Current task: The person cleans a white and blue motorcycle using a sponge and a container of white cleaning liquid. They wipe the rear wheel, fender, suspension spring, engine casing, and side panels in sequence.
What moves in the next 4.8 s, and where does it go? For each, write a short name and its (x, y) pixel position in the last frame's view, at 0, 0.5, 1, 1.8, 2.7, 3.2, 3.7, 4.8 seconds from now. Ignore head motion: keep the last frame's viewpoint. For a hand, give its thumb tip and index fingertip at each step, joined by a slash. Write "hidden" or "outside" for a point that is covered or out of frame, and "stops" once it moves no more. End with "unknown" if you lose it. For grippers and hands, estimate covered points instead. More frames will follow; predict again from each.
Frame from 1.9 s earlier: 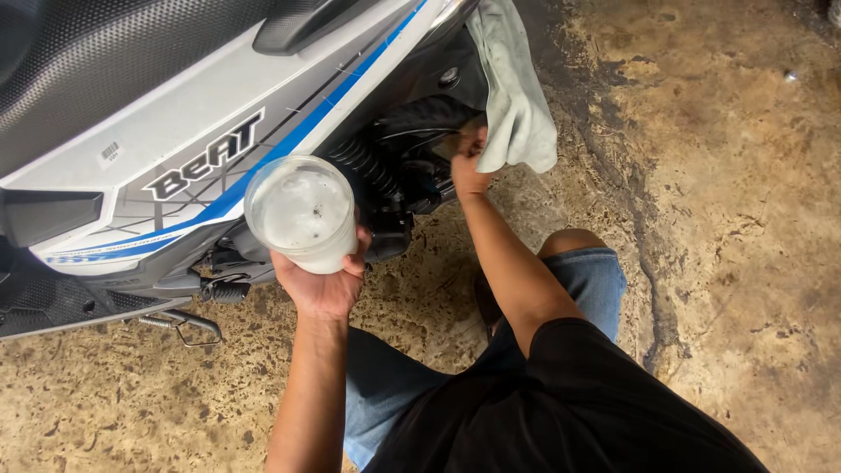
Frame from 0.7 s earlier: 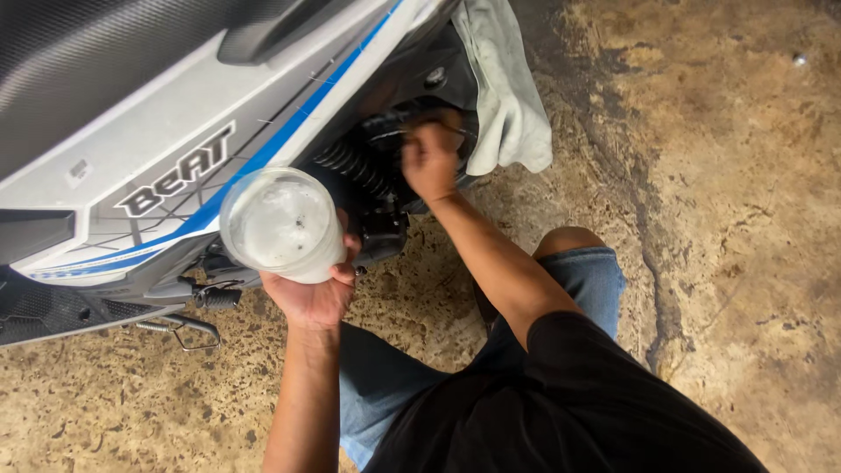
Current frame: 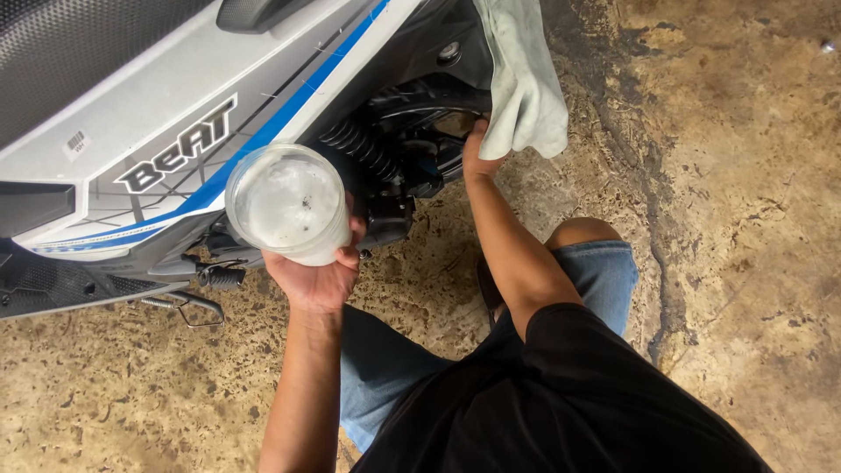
clear plastic jar of white liquid: (290, 205) (295, 216) (261, 235) (203, 300) (158, 392) (117, 366) (93, 347) (170, 338)
brown sponge: (469, 127) (459, 126) (452, 124) (310, 151) (285, 214) (301, 201) (290, 216) (206, 361)
left hand: (270, 224)/(319, 181) (271, 226)/(318, 185) (232, 243)/(289, 207) (188, 300)/(234, 265) (137, 379)/(178, 326) (101, 372)/(143, 313) (76, 345)/(129, 296) (82, 357)/(164, 285)
right hand: (476, 122)/(482, 114) (451, 117)/(452, 119) (464, 122)/(465, 118) (333, 131)/(352, 117) (308, 239)/(314, 231) (324, 212)/(290, 199) (307, 218)/(263, 213) (195, 367)/(202, 363)

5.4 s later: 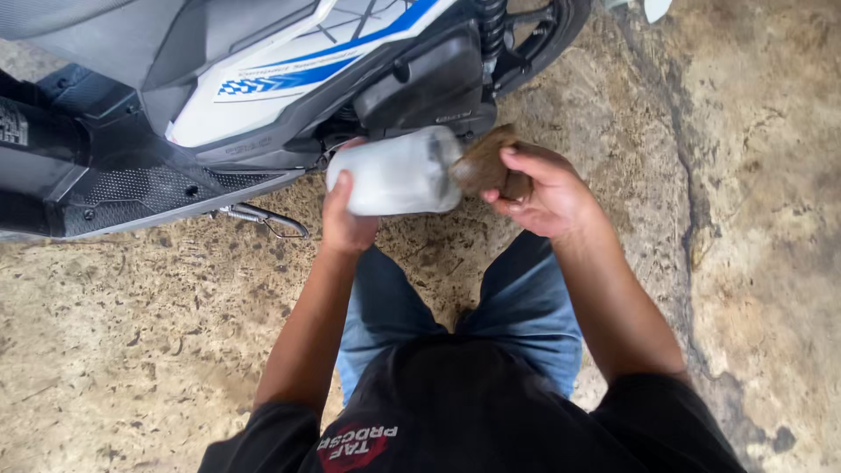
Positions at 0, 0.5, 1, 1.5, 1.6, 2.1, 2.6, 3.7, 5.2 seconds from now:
clear plastic jar of white liquid: (396, 173) (314, 189) (295, 131) (287, 110) (280, 117) (209, 167) (230, 150) (271, 129) (327, 121)
brown sponge: (489, 164) (442, 112) (462, 59) hidden hidden hidden (459, 75) (444, 138) (485, 119)
left hand: (342, 171)/(362, 136) (255, 217)/(293, 169) (273, 159)/(323, 109) (261, 128)/(316, 88) (249, 138)/(309, 91) (201, 172)/(256, 125) (229, 156)/(285, 114) (268, 131)/(314, 88) (326, 125)/(377, 96)
right hand: (509, 149)/(485, 155) (432, 116)/(426, 98) (459, 76)/(469, 45) (396, 75)/(402, 85) (391, 60)/(387, 57) (384, 91)/(394, 95) (450, 85)/(452, 57) (447, 139)/(448, 133) (477, 139)/(475, 121)

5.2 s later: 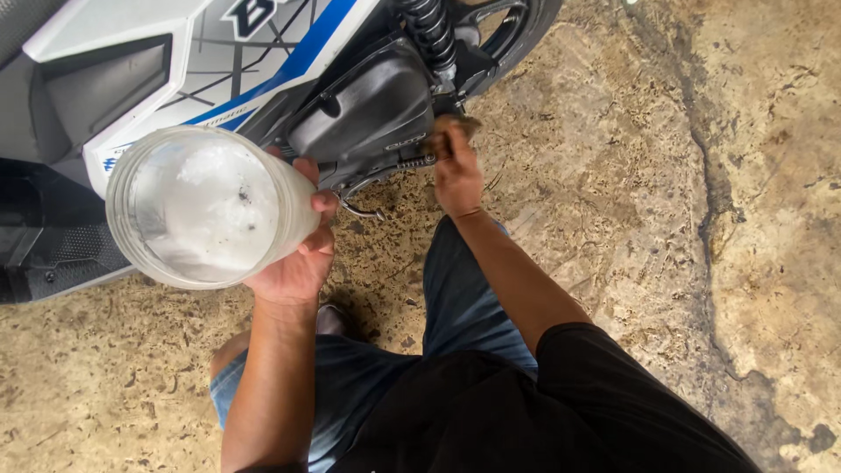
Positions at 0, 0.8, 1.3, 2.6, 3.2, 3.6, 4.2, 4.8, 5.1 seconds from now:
clear plastic jar of white liquid: (213, 208) (161, 219) (145, 201) (82, 252) (153, 195) (179, 185) (164, 215) (218, 188) (229, 189)
brown sponge: (451, 135) (428, 173) (334, 167) hidden (383, 203) (425, 175) (448, 118) (457, 50) (475, 44)
left hand: (214, 211)/(275, 166) (167, 226)/(218, 181) (137, 223)/(192, 168) (103, 253)/(162, 187) (167, 196)/(225, 145) (179, 210)/(244, 155) (183, 209)/(243, 155) (216, 197)/(282, 151) (226, 193)/(287, 144)
right hand: (445, 158)/(438, 139) (428, 177)/(433, 176) (345, 184)/(340, 174) (317, 220)/(313, 210) (381, 207)/(383, 203) (435, 171)/(423, 163) (452, 121)/(446, 127) (470, 70)/(467, 57) (476, 64)/(470, 59)

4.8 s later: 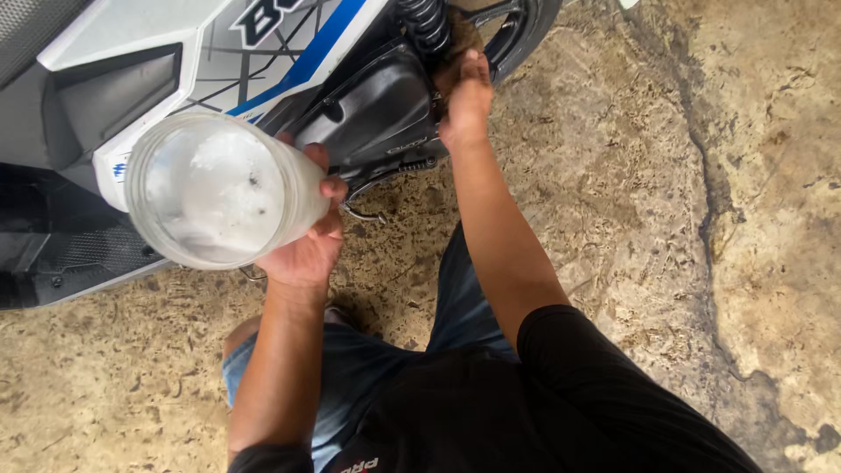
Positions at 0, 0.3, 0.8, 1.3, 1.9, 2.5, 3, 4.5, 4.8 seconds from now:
clear plastic jar of white liquid: (225, 191) (235, 192) (224, 208) (207, 210) (168, 214) (70, 325) (30, 300) (148, 300) (84, 319)
brown sponge: (456, 55) (473, 50) (449, 48) (425, 29) (353, 121) outside outside outside (160, 59)
left hand: (223, 199)/(286, 154) (232, 195)/(291, 147) (223, 198)/(283, 148) (212, 206)/(265, 157) (174, 217)/(229, 162) (66, 328)/(128, 247) (49, 333)/(84, 254) (94, 336)/(144, 258) (23, 349)/(74, 278)
right hand: (468, 75)/(465, 62) (475, 69)/(469, 64) (466, 47)/(457, 47) (426, 53)/(426, 55) (357, 139)/(356, 140) (246, 68)/(225, 62) (282, 3)/outside outside (194, 101)/(131, 68)

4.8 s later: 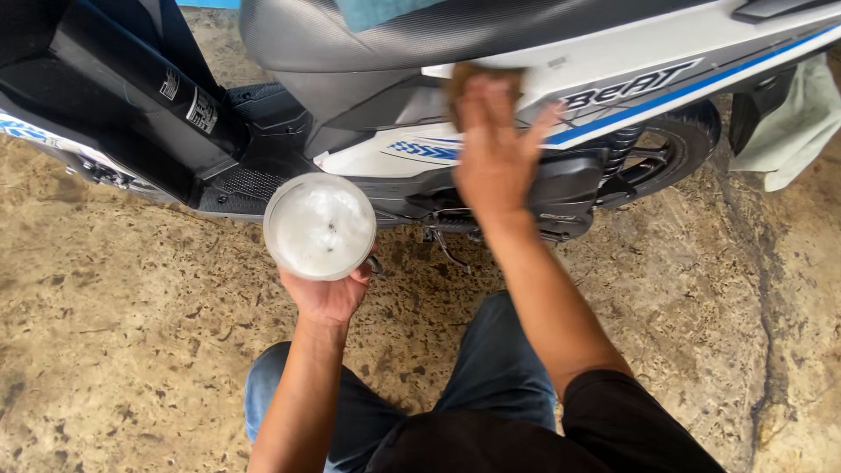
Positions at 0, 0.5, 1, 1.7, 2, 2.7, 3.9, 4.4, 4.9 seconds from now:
clear plastic jar of white liquid: (321, 227) (284, 215) (267, 210) (273, 202) (296, 201) (285, 183) (259, 195) (258, 202) (239, 205)
brown sponge: (484, 92) (341, 145) (341, 180) (344, 209) (359, 204) (402, 96) (313, 78) (318, 96) (398, 117)
left hand: (278, 228)/(332, 197) (224, 213)/(278, 189) (191, 206)/(248, 184) (228, 203)/(244, 160) (242, 197)/(275, 167) (214, 184)/(273, 162) (188, 203)/(244, 176) (189, 206)/(250, 178) (174, 210)/(233, 178)
right hand: (475, 123)/(471, 91) (329, 172)/(324, 141) (373, 181)/(363, 168) (349, 183)/(356, 170) (371, 182)/(360, 172) (403, 127)/(394, 115) (318, 106)/(303, 74) (323, 107)/(312, 90) (390, 127)/(382, 112)

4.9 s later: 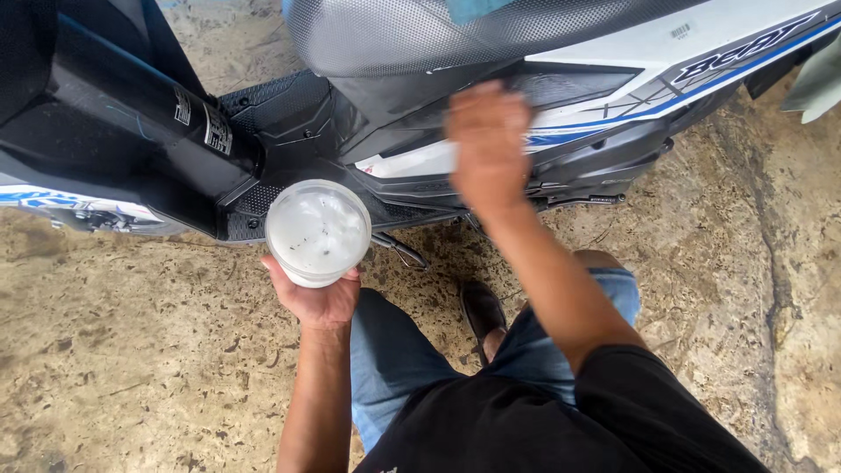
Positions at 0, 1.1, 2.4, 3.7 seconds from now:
clear plastic jar of white liquid: (318, 234) (319, 244) (331, 240) (285, 266)
brown sponge: (476, 108) (361, 143) (457, 172) (515, 99)
left hand: (256, 256)/(301, 206) (253, 267)/(300, 219) (267, 255)/(323, 215) (238, 287)/(281, 242)
right hand: (468, 121)/(457, 105) (365, 184)/(370, 179) (469, 179)/(474, 182) (495, 152)/(495, 109)

